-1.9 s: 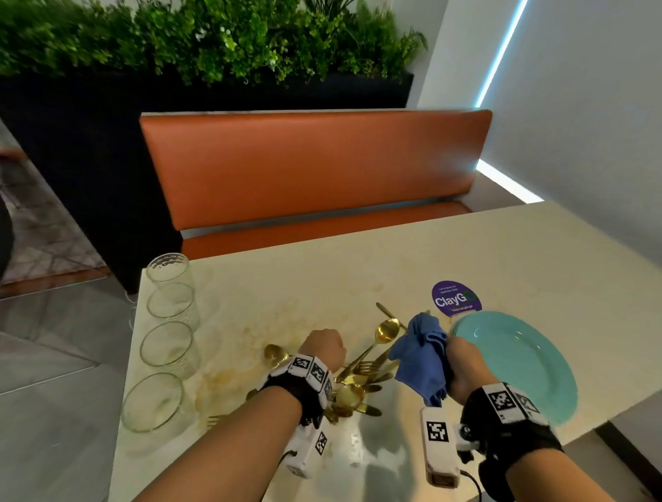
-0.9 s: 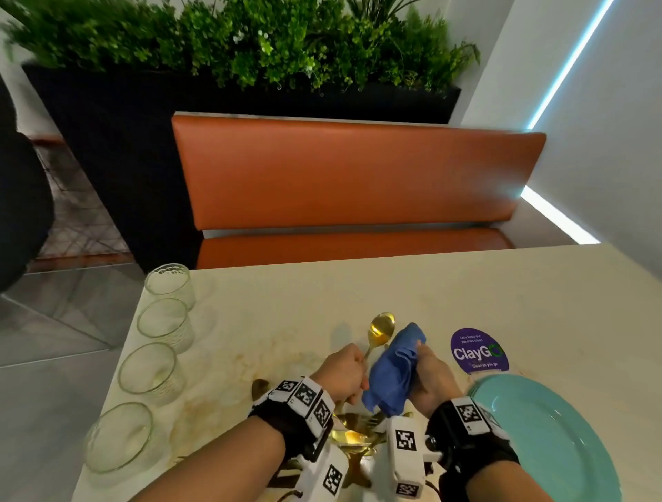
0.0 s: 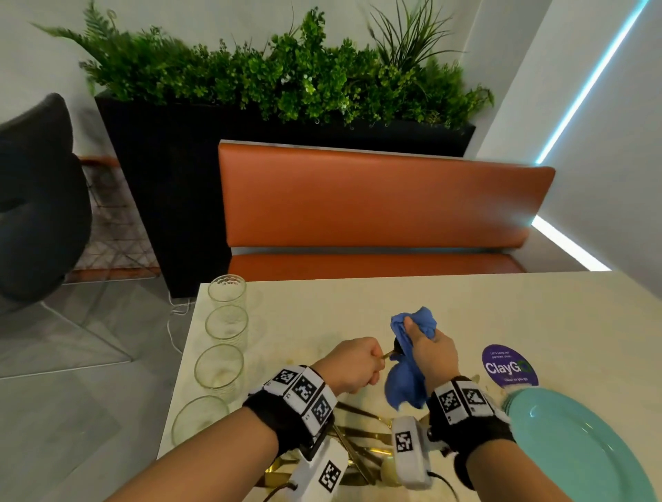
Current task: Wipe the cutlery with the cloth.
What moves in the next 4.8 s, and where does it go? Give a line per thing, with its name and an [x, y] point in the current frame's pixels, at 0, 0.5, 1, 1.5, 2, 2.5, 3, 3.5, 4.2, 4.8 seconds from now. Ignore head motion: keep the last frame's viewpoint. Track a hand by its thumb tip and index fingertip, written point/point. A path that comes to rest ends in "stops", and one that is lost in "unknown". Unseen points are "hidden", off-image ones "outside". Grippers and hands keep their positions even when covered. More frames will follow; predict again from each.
blue cloth: [409, 357] [417, 337] [428, 330] [434, 330] [392, 354] [396, 364] [393, 349] [444, 350] [476, 389] [464, 443]
gold spoon: [392, 354] [396, 343] [394, 331] [377, 312] [395, 305] [388, 314] [376, 300] [351, 305] stops
gold fork: [364, 414] [364, 414] [364, 414] [364, 414] [364, 414] [364, 414] [364, 414] [364, 414] [364, 414] [404, 386]
left hand: [378, 359]/[381, 365] [371, 358]/[382, 367] [358, 347]/[370, 356] [348, 338]/[360, 344] [370, 346]/[381, 355] [374, 312]/[380, 319] [375, 292]/[374, 297] [350, 302]/[349, 305] [379, 405]/[379, 392] [401, 394]/[391, 398]
right hand: [405, 318]/[405, 343] [416, 299]/[413, 320] [410, 307]/[411, 312] [443, 289]/[432, 315] [375, 328]/[376, 343] [379, 352]/[378, 356] [377, 337]/[381, 343] [428, 337]/[438, 342] [465, 351]/[465, 369] [464, 388]/[455, 423]

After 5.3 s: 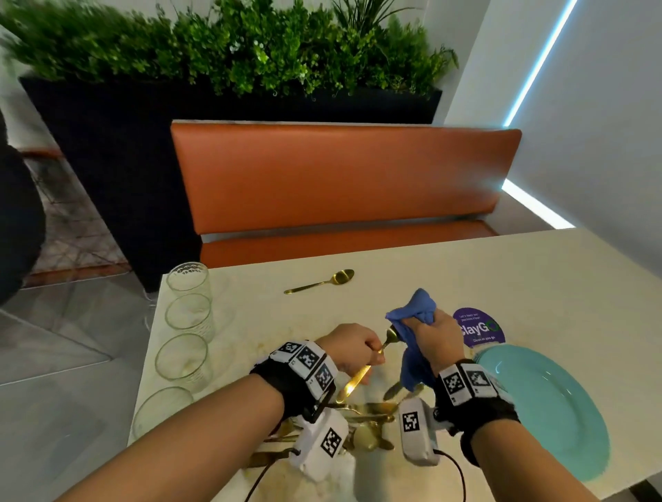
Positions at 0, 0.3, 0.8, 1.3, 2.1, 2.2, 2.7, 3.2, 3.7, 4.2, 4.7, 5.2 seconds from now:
blue cloth: [414, 336] [409, 345] [411, 317] [389, 349] [376, 321] [390, 316] [417, 318] [451, 327] [489, 364] [493, 359] [424, 361] [373, 376]
gold fork: [373, 360] [351, 328] [408, 305] [390, 296] [327, 273] [323, 277] [326, 288] stops
gold fork: [413, 347] [413, 347] [413, 347] [413, 347] [413, 347] [413, 347] [413, 347] [413, 347] [427, 364] [417, 328] [406, 355] [371, 344]
left hand: [382, 361]/[381, 365] [355, 330]/[357, 334] [387, 356]/[386, 360] [379, 347]/[378, 350] [330, 263]/[330, 267] [323, 275]/[323, 280] [323, 282]/[323, 287] [351, 295]/[356, 291] [416, 350]/[420, 354] [411, 329]/[405, 330] [392, 364]/[398, 370] [361, 358]/[370, 366]
right hand: [409, 316]/[412, 333] [403, 304]/[400, 325] [416, 280]/[408, 296] [372, 316]/[378, 335] [359, 310]/[367, 319] [372, 304]/[381, 314] [402, 305]/[411, 312] [429, 306]/[441, 320] [473, 332]/[475, 345] [484, 324]/[492, 347] [417, 329]/[417, 345] [367, 331]/[361, 352]

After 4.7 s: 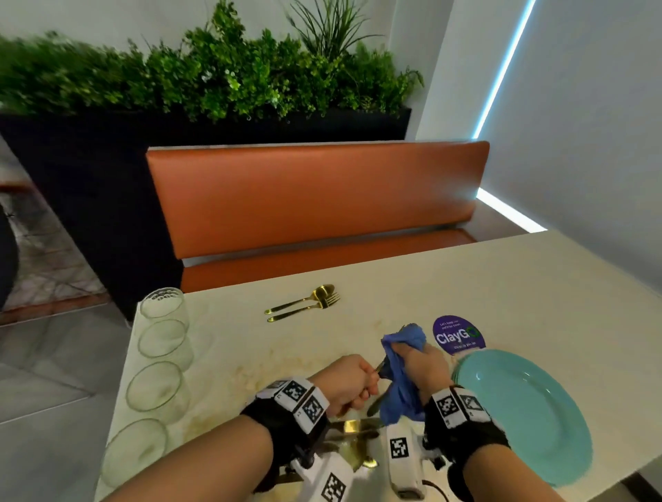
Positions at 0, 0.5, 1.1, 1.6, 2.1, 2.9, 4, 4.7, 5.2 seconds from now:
blue cloth: [401, 373] [347, 392] [348, 389] [349, 375] [397, 347] [429, 377] [387, 425] [355, 394] [377, 369]
gold fork: [382, 367] [345, 356] [356, 323] [330, 314] [312, 309] [308, 315] stops
gold spoon: [372, 432] [372, 432] [372, 432] [372, 432] [372, 432] [372, 432] [372, 360] [335, 329] [332, 338]
left hand: [368, 378]/[374, 383] [335, 374]/[343, 382] [329, 383]/[338, 388] [335, 318]/[337, 324] [312, 313]/[313, 315] [360, 402]/[355, 396] [367, 366]/[369, 364] [339, 332]/[337, 329] [305, 314]/[303, 306]
right hand: [392, 341]/[393, 357] [340, 345]/[335, 368] [335, 356]/[333, 368] [329, 352]/[329, 355] [375, 334]/[384, 334] [427, 338]/[425, 350] [374, 389]/[373, 406] [332, 361]/[344, 376] [360, 356]/[367, 358]

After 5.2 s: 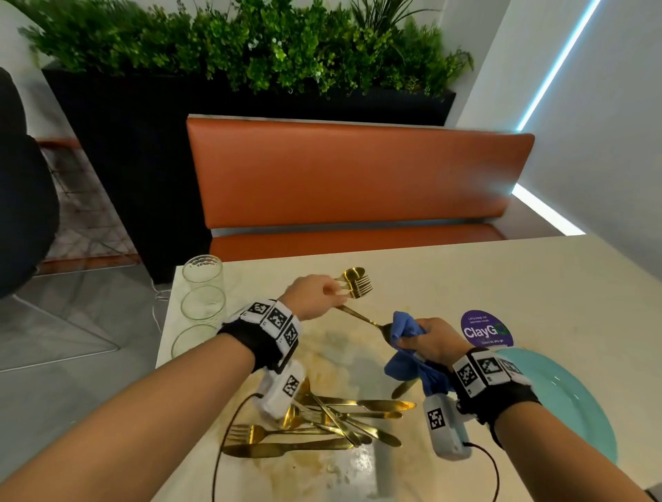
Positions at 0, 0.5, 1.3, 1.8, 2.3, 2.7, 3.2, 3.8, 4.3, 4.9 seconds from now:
blue cloth: [412, 355] [412, 329] [396, 346] [394, 357] [385, 341] [414, 341] [441, 366] [451, 419] [465, 435] [401, 411]
gold spoon: [367, 320] [378, 325] [397, 315] [392, 314] [362, 286] [329, 282] stops
gold spoon: [327, 412] [327, 412] [327, 412] [327, 412] [327, 412] [327, 412] [327, 412] [327, 412] [327, 412] [344, 356]
left hand: [345, 293]/[341, 286] [349, 340]/[354, 335] [373, 339]/[378, 335] [373, 316]/[378, 321] [361, 282]/[364, 283] [329, 281]/[327, 286] [358, 333]/[358, 327] [323, 396]/[327, 396] [319, 385]/[322, 388] [348, 357]/[346, 352]
right hand: [396, 341]/[401, 343] [404, 302]/[409, 315] [381, 317]/[387, 327] [380, 333]/[384, 340] [364, 332]/[371, 334] [398, 330]/[404, 332] [422, 342]/[431, 351] [432, 384]/[438, 395] [448, 394]/[456, 415] [392, 361]/[390, 392]

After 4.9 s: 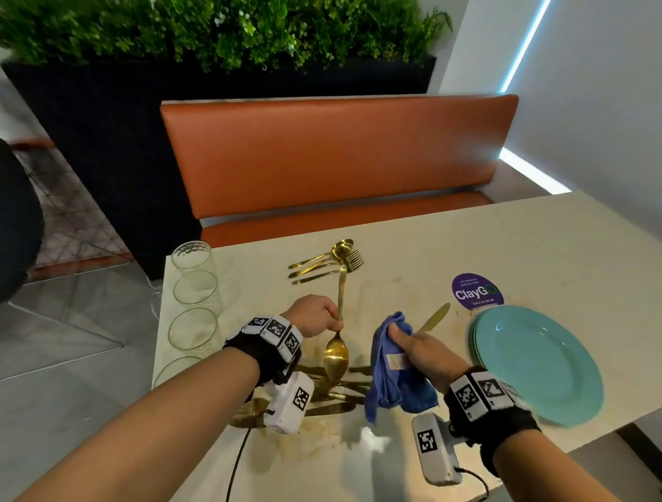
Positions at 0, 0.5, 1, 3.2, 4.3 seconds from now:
blue cloth: [395, 370] [351, 359] [388, 342] [368, 303] [480, 334]
gold spoon: [338, 325] [347, 296] [357, 298] [343, 264] [329, 268]
gold knife: [427, 326] [427, 326] [427, 326] [427, 326] [431, 308]
left hand: [342, 326]/[340, 321] [338, 307]/[349, 304] [347, 287]/[324, 265] [342, 254]/[341, 259] [408, 336]/[403, 332]
right hand: [383, 324]/[384, 354] [344, 328]/[356, 346] [368, 324]/[378, 328] [355, 293]/[362, 302] [471, 309]/[479, 328]

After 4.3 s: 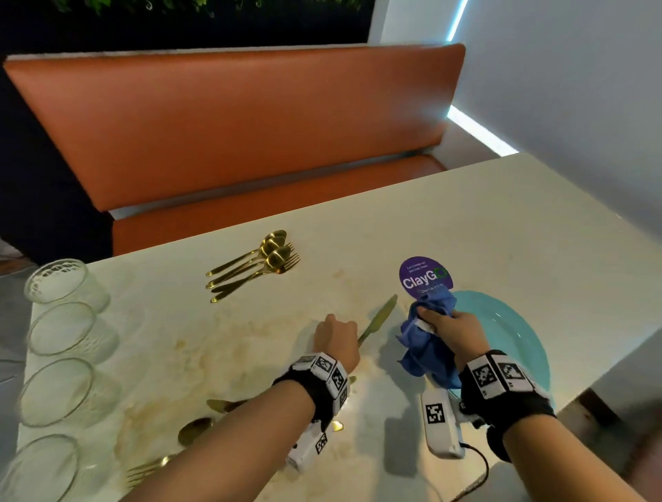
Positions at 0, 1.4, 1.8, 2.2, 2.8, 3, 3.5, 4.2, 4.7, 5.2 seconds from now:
blue cloth: [429, 337] [329, 323] [327, 317] [304, 320] [309, 335] [310, 330] [295, 307] [330, 289] [341, 312] [376, 400]
gold knife: [368, 329] [309, 334] [298, 346] [299, 303] [310, 279] [309, 274] [242, 225] [244, 247] [235, 252] [235, 252]
left hand: [352, 344]/[348, 336] [290, 350]/[299, 350] [286, 354]/[294, 358] [276, 331]/[286, 332] [287, 340]/[279, 339] [276, 280]/[279, 281] [248, 229]/[244, 236] [234, 247]/[231, 250] [278, 309]/[274, 302] [275, 411]/[278, 403]
right hand: [419, 310]/[427, 329] [325, 291]/[326, 305] [326, 277]/[332, 297] [299, 284]/[304, 301] [291, 303]/[296, 318] [297, 308]/[300, 315] [276, 299]/[282, 298] [317, 280]/[321, 278] [319, 294]/[332, 297] [354, 377]/[366, 380]

